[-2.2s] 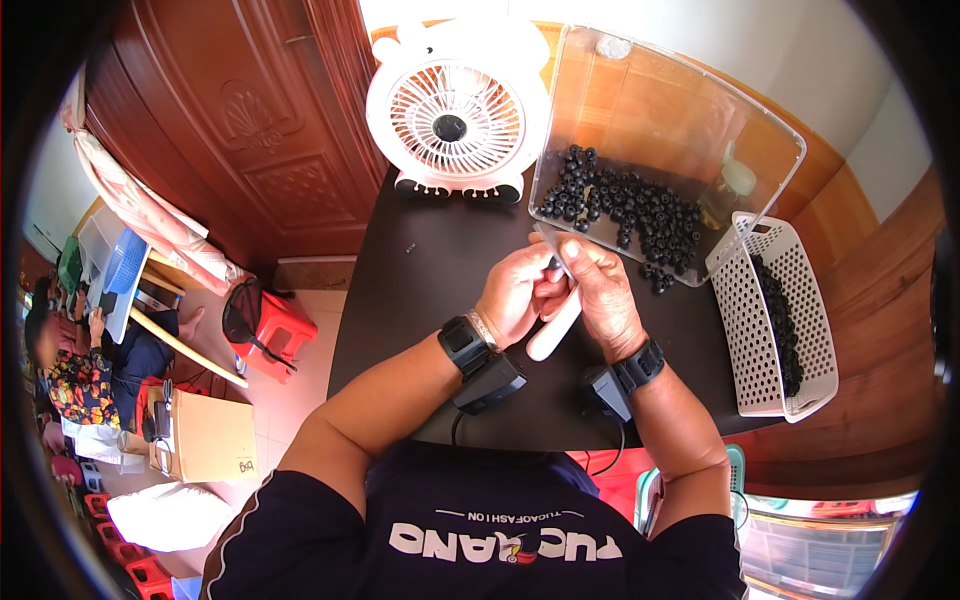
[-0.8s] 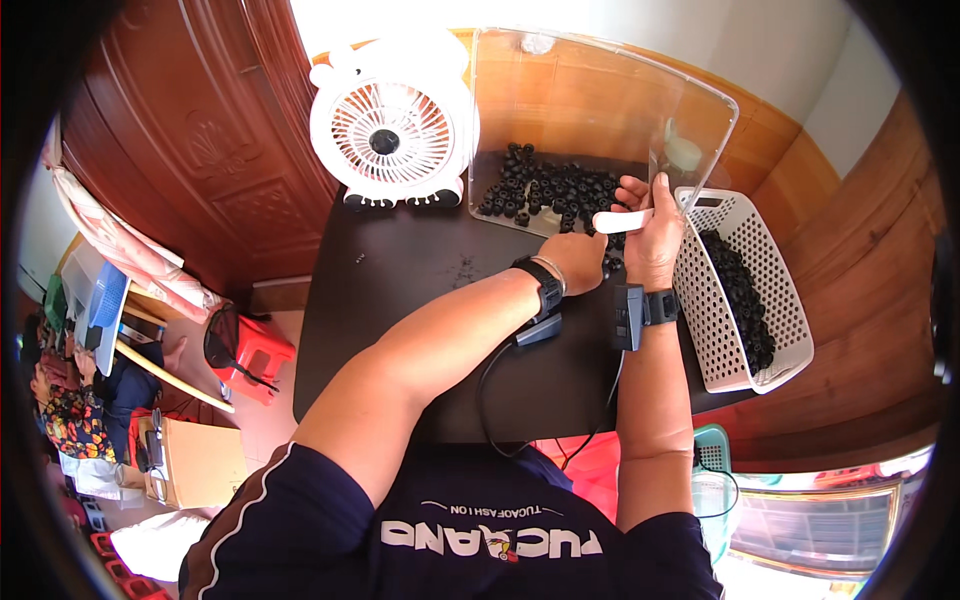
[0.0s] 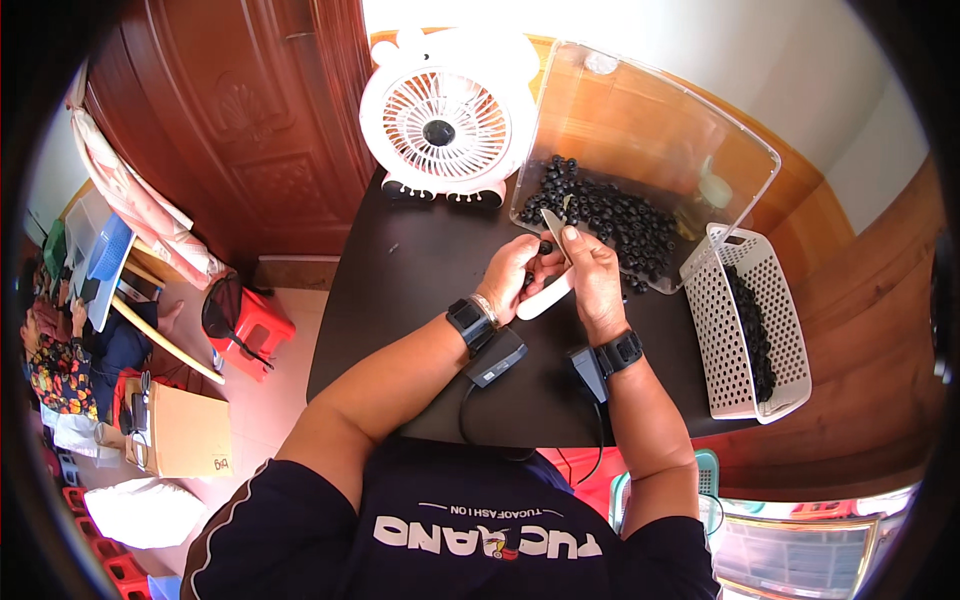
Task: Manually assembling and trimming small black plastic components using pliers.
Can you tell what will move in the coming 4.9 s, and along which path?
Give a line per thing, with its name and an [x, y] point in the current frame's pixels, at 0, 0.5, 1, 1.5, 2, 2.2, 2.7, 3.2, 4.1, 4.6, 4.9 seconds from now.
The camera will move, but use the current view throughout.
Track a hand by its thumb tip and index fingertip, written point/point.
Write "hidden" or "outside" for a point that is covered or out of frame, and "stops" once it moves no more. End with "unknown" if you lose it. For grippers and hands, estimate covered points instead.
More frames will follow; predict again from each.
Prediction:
folding knife with pale pink handle: [564, 279] [564, 284] [548, 291] [574, 281] [568, 287] [568, 288] [570, 288] [551, 294] [564, 287] stops
handful of small black plastic parts: [540, 256] [535, 261] [515, 267] [532, 267] [538, 274] [538, 275] [542, 276] [519, 271] [533, 275] stops
left hand: [536, 239]/[551, 245] [537, 239]/[546, 255] [519, 222]/[526, 245] [536, 230]/[539, 257] [546, 237]/[546, 270] [547, 239]/[548, 271] [547, 241]/[549, 266] [519, 225]/[525, 251] [539, 236]/[541, 264] stops
right hand: [570, 231]/[546, 240] [563, 236]/[547, 241] [542, 250]/[540, 261] [584, 224]/[560, 224] [572, 234]/[543, 237] [569, 234]/[542, 237] [572, 234]/[542, 232] [550, 249]/[537, 250] [567, 236]/[543, 239] [565, 235]/[540, 239] [560, 237]/[534, 236]

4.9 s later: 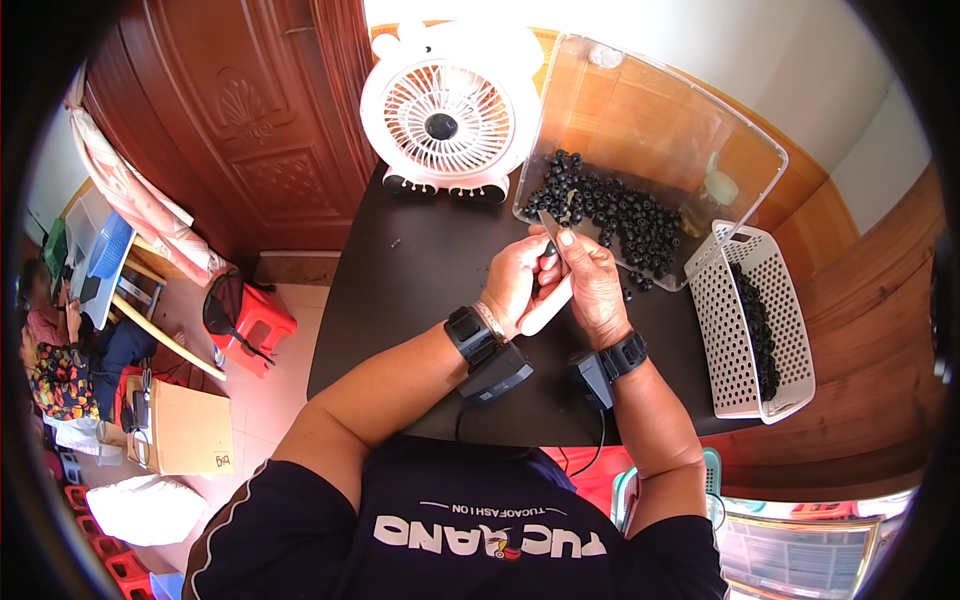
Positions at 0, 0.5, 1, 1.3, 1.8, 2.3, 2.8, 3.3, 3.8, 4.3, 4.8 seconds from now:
folding knife with pale pink handle: [566, 283] [615, 260] [702, 246] [693, 246] [594, 267] [566, 278] [569, 275] [555, 288] [571, 280] stops
handful of small black plastic parts: [540, 271] [540, 277] [542, 266] [544, 260] [546, 251] [541, 256] [546, 260] [520, 260] [535, 268] stops
left hand: [545, 236]/[546, 259] [540, 230]/[551, 258] [629, 282]/[617, 278] [622, 294]/[622, 281] [554, 224]/[559, 242] [547, 232]/[552, 250] [552, 232]/[553, 251] [523, 220]/[531, 242] [546, 229]/[549, 258] stops
right hand: [563, 233]/[537, 232] [637, 209]/[606, 205] [731, 215]/[712, 205] [724, 213]/[704, 206] [597, 217]/[572, 217] [570, 227]/[551, 240] [574, 227]/[554, 237] [553, 240]/[541, 231] [580, 227]/[553, 233] [575, 230]/[544, 232] [572, 232]/[545, 232]

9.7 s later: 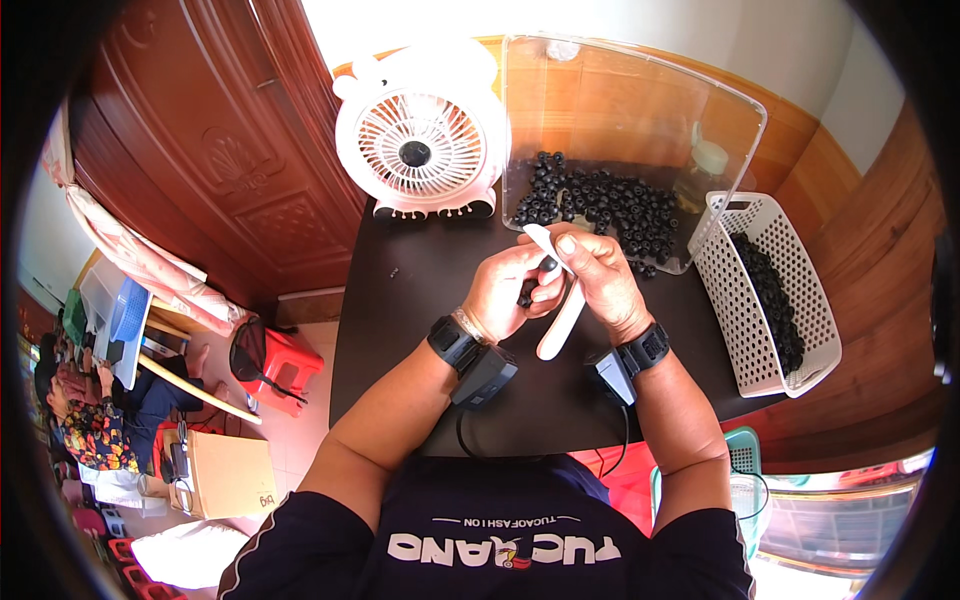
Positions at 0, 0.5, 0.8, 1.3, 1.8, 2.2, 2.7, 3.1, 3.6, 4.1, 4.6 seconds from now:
folding knife with pale pink handle: [574, 294] [574, 293] [570, 295] [575, 284] [567, 289] [562, 291] [569, 284] [542, 297] [610, 244] [642, 228] [669, 215]
handful of small black plastic parts: [530, 286] [529, 286] [533, 289] [530, 283] [530, 285] [533, 289] [525, 283] [506, 279] [537, 248] [775, 155] hidden
left hand: [537, 241]/[541, 279] [534, 241]/[539, 280] [537, 241]/[544, 275] [533, 238]/[542, 267] [535, 239]/[542, 266] [536, 243]/[542, 270] [523, 235]/[535, 262] [500, 230]/[511, 250] [540, 212]/[545, 235] [789, 121]/[791, 158] [609, 130]/[617, 153]
right hand: [564, 240]/[534, 241] [562, 239]/[533, 241] [556, 243]/[532, 251] [578, 224]/[540, 234] [559, 234]/[537, 244] [553, 240]/[531, 246] [572, 228]/[546, 234] [537, 249]/[523, 260] [637, 191]/[609, 205] [667, 198]/[643, 212] [706, 182]/[678, 191]

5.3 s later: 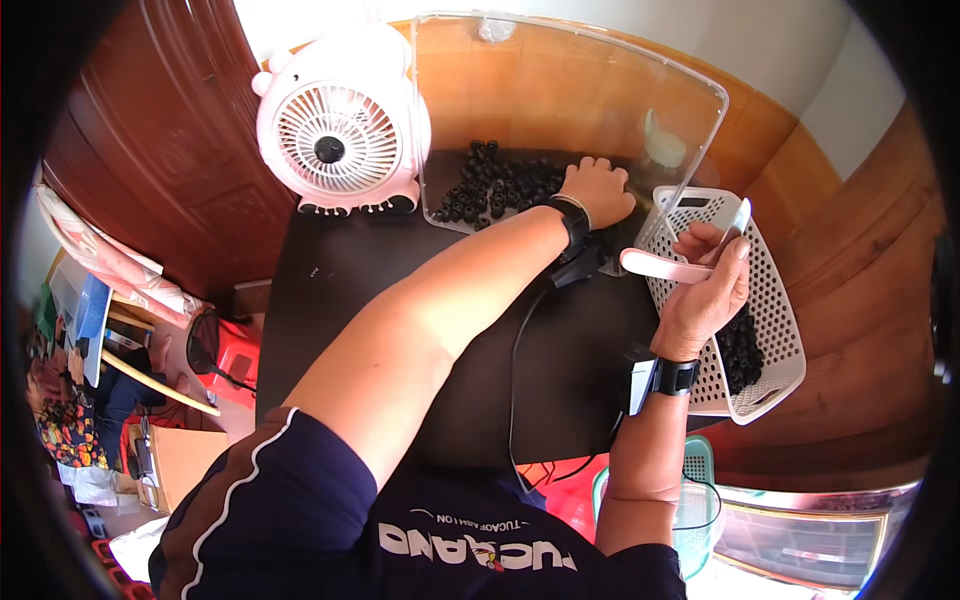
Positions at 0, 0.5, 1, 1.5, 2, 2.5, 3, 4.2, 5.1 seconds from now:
folding knife with pale pink handle: [691, 271] [672, 270] [637, 264] [622, 261] [625, 267] [616, 265] [613, 264] [617, 260] [565, 272]
cluster of black plastic rings: [612, 199] [599, 216] [550, 291] [493, 328] stops
cluster of black plastic rings: [478, 175] [478, 175] [478, 175] [478, 175] [504, 178] [513, 262] [500, 268] stops
small black plastic ring: hidden hidden hidden hidden hidden hidden hidden [407, 276] [418, 258]
left hand: [624, 200]/[617, 186] [603, 235]/[601, 220] [560, 298]/[565, 274] [517, 303]/[522, 286] [512, 184]/[505, 162] [526, 255]/[532, 233] [490, 209]/[480, 195] [392, 281]/[393, 276] [412, 255]/[417, 265]
right hand: [743, 243]/[710, 226] [722, 235]/[686, 225] [674, 223]/[646, 222] [652, 217]/[626, 226] [652, 224]/[632, 223] [645, 221]/[621, 226] [639, 219]/[616, 229] [643, 214]/[620, 222] [571, 207]/[551, 229]

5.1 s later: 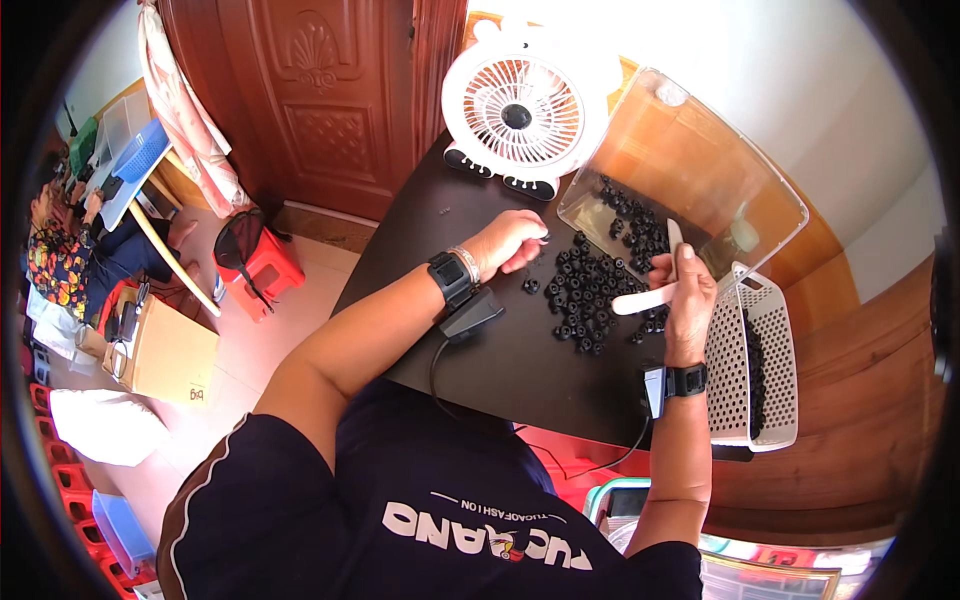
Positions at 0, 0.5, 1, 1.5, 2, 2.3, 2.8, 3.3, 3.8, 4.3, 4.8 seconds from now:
folding knife with pale pink handle: [665, 292] [574, 288] [577, 292] [575, 295] [576, 296] [572, 295] [570, 298] [554, 307] [576, 296] [559, 302] [559, 302]
small black plastic ring: [543, 238] [555, 253] [568, 261] [569, 258] [567, 262] [563, 255] [545, 258] [537, 257] [561, 256] [545, 247] [545, 244]
left hand: [542, 234]/[539, 244] [549, 242]/[554, 260] [562, 261]/[555, 267] [561, 256]/[562, 267] [557, 254]/[570, 266] [558, 255]/[565, 265] [542, 240]/[548, 261] [535, 239]/[543, 257] [552, 254]/[548, 272] [543, 241]/[548, 261] [540, 238]/[548, 252]
right hand: [687, 247]/[664, 257] [593, 237]/[567, 242] [592, 246]/[570, 252] [593, 248]/[567, 254] [593, 251]/[569, 253] [594, 251]/[570, 252] [591, 253]/[565, 253] [564, 258]/[540, 269] [596, 249]/[570, 260] [566, 263]/[562, 281] [562, 272]/[564, 288]

